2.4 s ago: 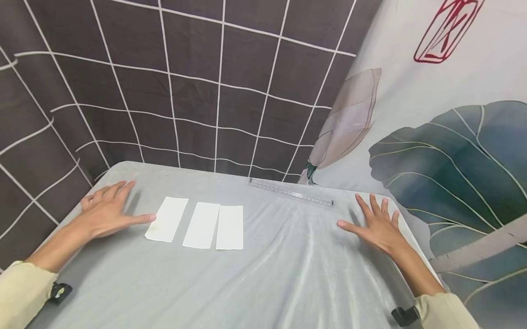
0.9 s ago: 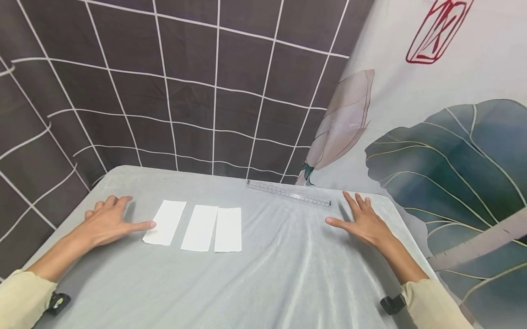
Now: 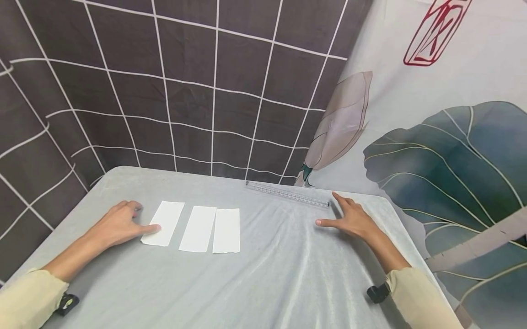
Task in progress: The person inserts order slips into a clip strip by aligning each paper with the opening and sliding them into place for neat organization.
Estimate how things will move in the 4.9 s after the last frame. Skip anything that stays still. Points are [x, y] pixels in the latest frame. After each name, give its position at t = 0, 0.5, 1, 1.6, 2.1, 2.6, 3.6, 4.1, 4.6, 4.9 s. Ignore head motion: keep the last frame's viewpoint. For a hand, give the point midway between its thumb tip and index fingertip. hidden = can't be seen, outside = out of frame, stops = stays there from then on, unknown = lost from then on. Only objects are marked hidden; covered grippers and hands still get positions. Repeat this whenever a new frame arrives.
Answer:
white paper order slip: [163, 224] [163, 224] [160, 224] [160, 224] [162, 223] [163, 210] [188, 202] [201, 200] [208, 197] [212, 195]
left hand: [148, 218] [155, 221] [152, 222] [153, 221] [152, 215] [153, 206] [181, 200] [194, 198] [201, 196] [206, 194]

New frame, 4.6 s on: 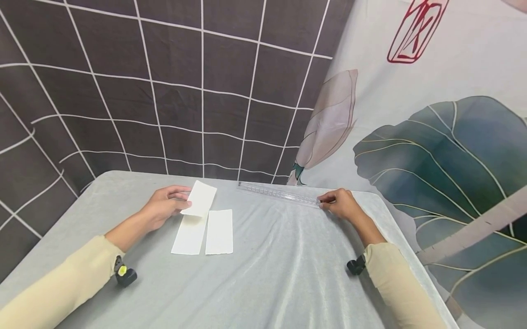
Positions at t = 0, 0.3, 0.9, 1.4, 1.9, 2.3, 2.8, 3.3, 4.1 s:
white paper order slip: [199, 198] [204, 197] [214, 196] [221, 198] [226, 198] [226, 198] [230, 198] [233, 196] [240, 199]
left hand: [192, 198] [197, 196] [208, 195] [215, 197] [220, 197] [220, 196] [225, 196] [228, 195] [234, 196]

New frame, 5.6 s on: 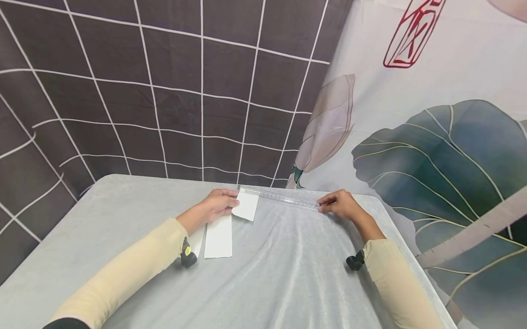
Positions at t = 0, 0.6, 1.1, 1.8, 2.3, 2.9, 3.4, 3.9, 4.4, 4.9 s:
white paper order slip: [246, 205] [250, 206] [251, 207] [256, 207] [258, 208] [263, 209] [267, 210] [271, 211] [274, 212] [277, 213]
left hand: [241, 200] [245, 201] [247, 199] [251, 201] [254, 201] [258, 202] [263, 203] [267, 205] stops

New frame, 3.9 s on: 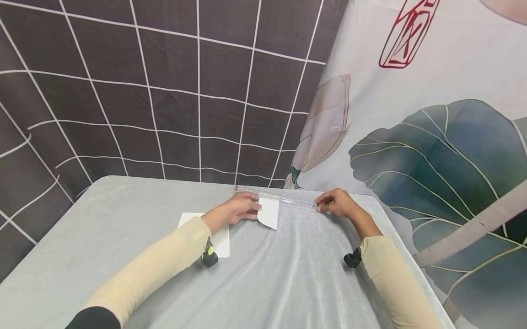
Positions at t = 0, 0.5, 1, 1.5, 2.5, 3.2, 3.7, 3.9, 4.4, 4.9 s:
white paper order slip: [268, 211] [272, 212] [274, 213] [281, 214] [293, 216] [300, 218] [304, 219] stops
left hand: [264, 205] [266, 205] [268, 207] [274, 208] [288, 210] [294, 214] [297, 213] [298, 214] [297, 215] [289, 218]

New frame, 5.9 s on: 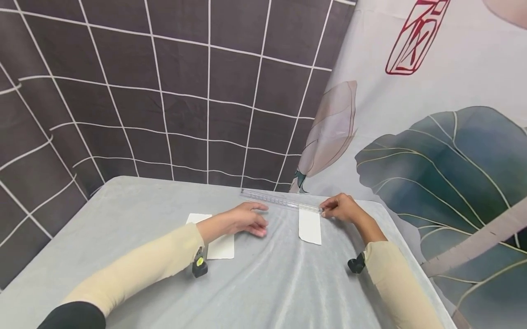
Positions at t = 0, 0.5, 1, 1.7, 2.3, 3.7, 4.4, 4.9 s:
white paper order slip: [221, 244] [221, 244] [221, 244] [221, 244] [221, 244] [227, 241] [237, 234] [239, 224]
left hand: [270, 218] [262, 220] [253, 223] [239, 228] [220, 232] [219, 239] [235, 227] [237, 218]

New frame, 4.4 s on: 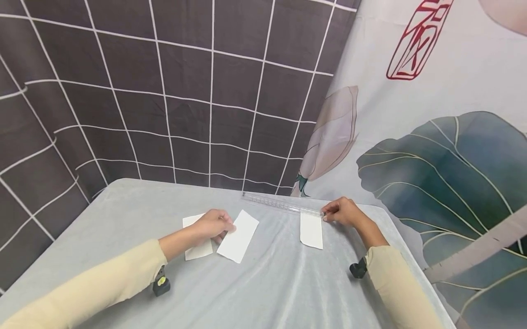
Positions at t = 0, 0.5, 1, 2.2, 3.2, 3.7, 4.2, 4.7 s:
white paper order slip: [238, 237] [240, 227] [238, 215] [243, 208] [248, 210] [248, 211] [250, 211] [253, 212]
left hand: [236, 230] [238, 221] [234, 213] [239, 205] [245, 204] [245, 205] [247, 204] [250, 206]

